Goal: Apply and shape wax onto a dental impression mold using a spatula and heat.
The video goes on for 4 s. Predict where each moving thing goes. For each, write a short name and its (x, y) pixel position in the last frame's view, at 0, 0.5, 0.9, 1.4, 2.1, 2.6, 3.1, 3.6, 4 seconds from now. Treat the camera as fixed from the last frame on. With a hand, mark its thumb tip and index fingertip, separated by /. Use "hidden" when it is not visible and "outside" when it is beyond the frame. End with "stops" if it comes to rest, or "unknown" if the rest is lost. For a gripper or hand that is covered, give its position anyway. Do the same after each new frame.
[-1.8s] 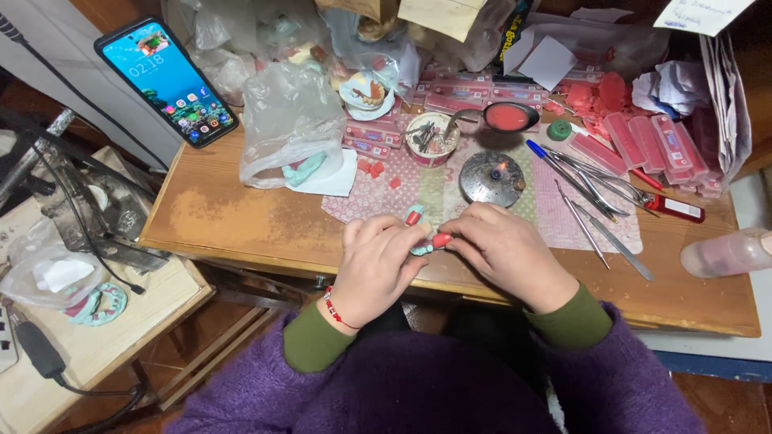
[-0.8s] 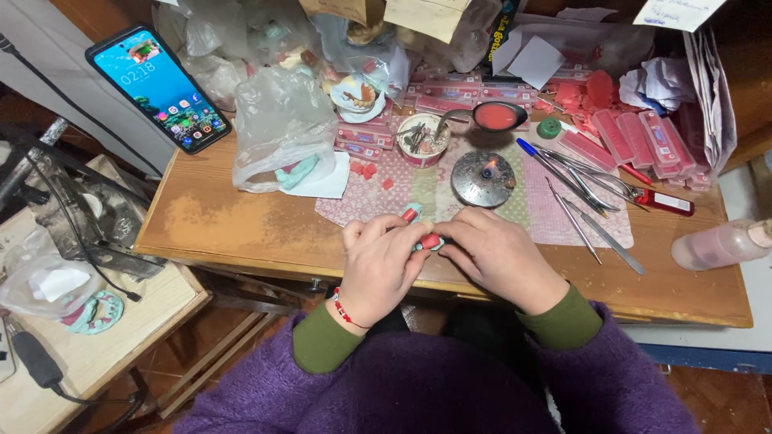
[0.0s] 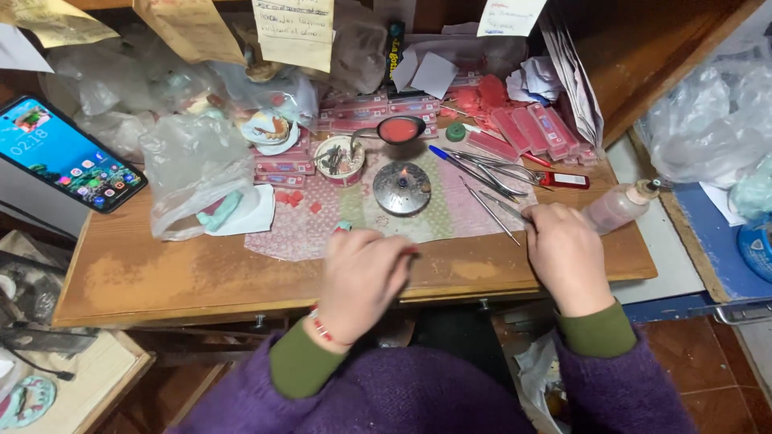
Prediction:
small red wax block: (419, 238) (477, 221) stops
flat metal wax spatula: (507, 207) (518, 210) (528, 212) (540, 216) (495, 228) (490, 228) (486, 227) hidden hidden
left hand: (405, 257)/(406, 243) (470, 223)/(469, 209) (472, 220)/(469, 204) (474, 220)/(472, 204) (475, 221)/(473, 201) (472, 222)/(473, 201) stops
right hand: (528, 224)/(530, 215) (538, 221)/(533, 213) (547, 227)/(540, 207) (555, 236)/(554, 220) (508, 254)/(499, 228) (510, 258)/(495, 227) (512, 253)/(495, 225) (510, 255)/(492, 226) (509, 253)/(488, 230)

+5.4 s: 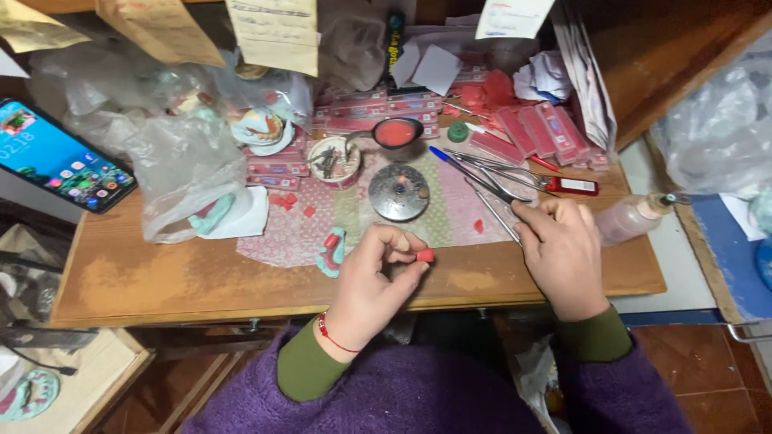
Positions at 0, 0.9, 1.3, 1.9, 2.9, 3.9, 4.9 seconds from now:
small red wax block: (425, 256) (402, 254) (392, 253) (394, 256) hidden (394, 268) (407, 280)
flat metal wax spatula: (503, 206) (526, 229) stops
left hand: (422, 264)/(402, 246) (397, 276)/(382, 263) (398, 258)/(389, 239) (397, 259)/(389, 236) (400, 258)/(401, 245) (394, 277)/(381, 232) (401, 285)/(393, 235)
right hand: (515, 227)/(514, 211) (401, 265)/(396, 269) (410, 240)/(395, 262) (406, 254)/(396, 261) (411, 252)/(401, 254) (398, 276)/(399, 261) (407, 280)/(404, 269)

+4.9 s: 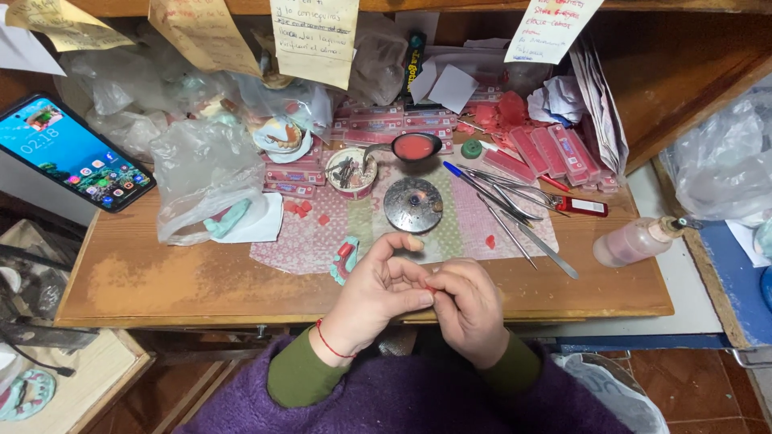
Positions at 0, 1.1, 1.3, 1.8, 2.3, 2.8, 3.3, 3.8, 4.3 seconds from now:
small red wax block: (432, 291) (422, 289) (421, 289) (421, 296) (420, 297) (424, 222) (427, 192) (424, 194) (362, 277)
left hand: (426, 295)/(418, 246) (420, 295)/(409, 252) (415, 294)/(402, 253) (414, 299)/(402, 256) (412, 298)/(401, 256) (378, 289)/(356, 246) (338, 291)/(309, 253) (339, 294)/(322, 254) (342, 298)/(339, 275)
right hand: (431, 290)/(430, 279) (424, 291)/(424, 280) (424, 290)/(426, 278) (421, 300)/(423, 287) (421, 300)/(423, 287) (423, 237)/(423, 224) (429, 204)/(432, 188) (426, 206)/(430, 190) (363, 281)/(366, 271)

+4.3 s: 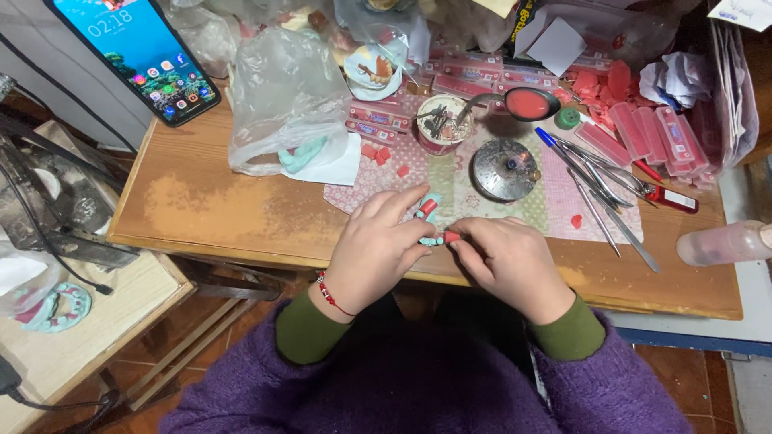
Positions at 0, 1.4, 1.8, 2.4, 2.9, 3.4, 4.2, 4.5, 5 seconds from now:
teal dental mold: (428, 223) (433, 225) (430, 223) (431, 221) (430, 222) (434, 225) (467, 229) (471, 208) (438, 175)
small red wax block: (451, 237) (450, 237) (449, 237) (449, 237) (447, 236) (450, 236) (491, 236) (498, 208) (466, 171)
left hand: (426, 256)/(430, 231) (425, 251)/(428, 230) (427, 252)/(427, 232) (425, 251)/(428, 230) (425, 251)/(427, 231) (423, 253)/(429, 177) (450, 257)/(462, 188) (462, 238)/(463, 172) (432, 206)/(424, 140)
right hand: (452, 242)/(456, 232) (450, 250)/(447, 222) (448, 247)/(448, 234) (446, 247)/(448, 232) (448, 244)/(447, 232) (462, 248)/(461, 225) (506, 246)/(498, 225) (602, 238)/(621, 223) (677, 241)/(733, 243)

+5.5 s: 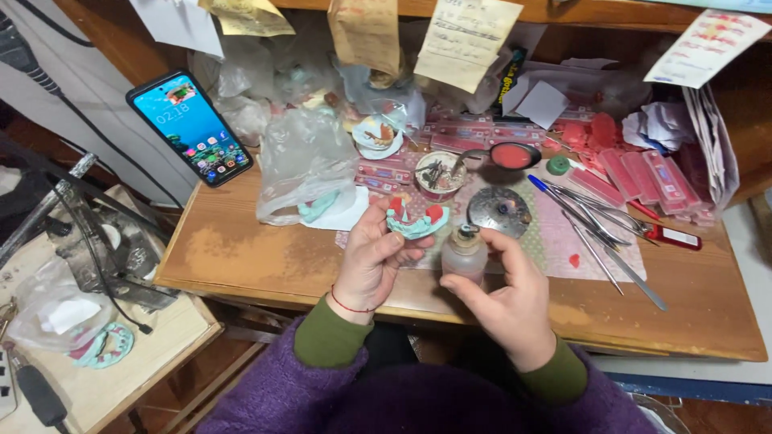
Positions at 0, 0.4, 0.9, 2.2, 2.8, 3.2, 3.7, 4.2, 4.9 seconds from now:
teal dental mold: (417, 219) (416, 220) (414, 220) (388, 219) (383, 218) (383, 218) (387, 217) stops
small red wax block: (434, 213) (433, 211) (430, 212) (407, 202) (383, 203) (383, 202) (392, 197) (390, 202) (392, 205)
translucent alcohol torch bottle: (464, 256) (459, 256) (461, 250) (448, 251) (410, 263) (413, 260) (415, 258) (414, 261) (426, 262)
left hand: (400, 234)/(406, 196) (396, 233)/(405, 198) (391, 233)/(400, 197) (402, 246)/(365, 200) (401, 236)/(354, 207) (402, 236)/(354, 208) (402, 236)/(357, 208) stops
right hand: (448, 280)/(483, 233) (444, 277)/(476, 233) (444, 275)/(478, 229) (433, 279)/(466, 226) (394, 286)/(426, 236) (399, 281)/(429, 231) (404, 283)/(429, 231) (401, 285)/(430, 233) (413, 284)/(442, 234)

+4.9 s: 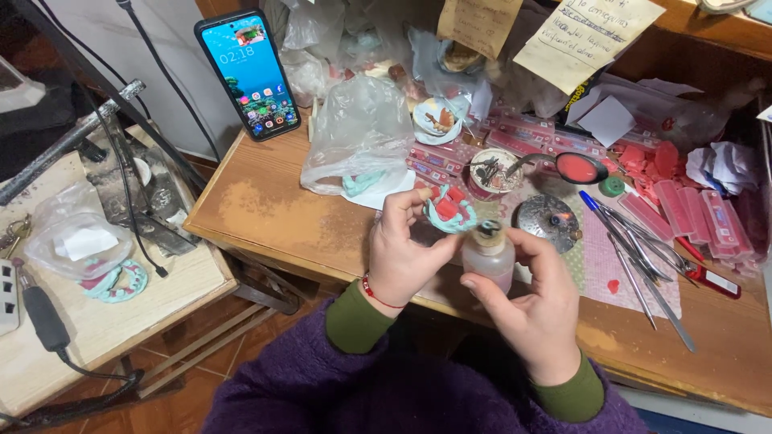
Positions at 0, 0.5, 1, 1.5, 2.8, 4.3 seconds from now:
teal dental mold: (451, 210) (444, 211) (425, 204) (319, 185) (184, 199) (262, 214)
small red wax block: (456, 194) (463, 199) (452, 193) (347, 171) hidden hidden
translucent alcohol torch bottle: (487, 259) (583, 280) (763, 344) hidden hidden hidden
left hand: (465, 233)/(424, 193) (455, 239)/(425, 187) (431, 234)/(408, 176) (331, 209)/(297, 160) (200, 226)/(176, 167) (227, 227)/(245, 215)
right hand: (465, 279)/(506, 234) (562, 296)/(612, 260) (760, 339)/(763, 333) (685, 367)/(693, 364) (246, 311)/(216, 299) (308, 220)/(273, 204)

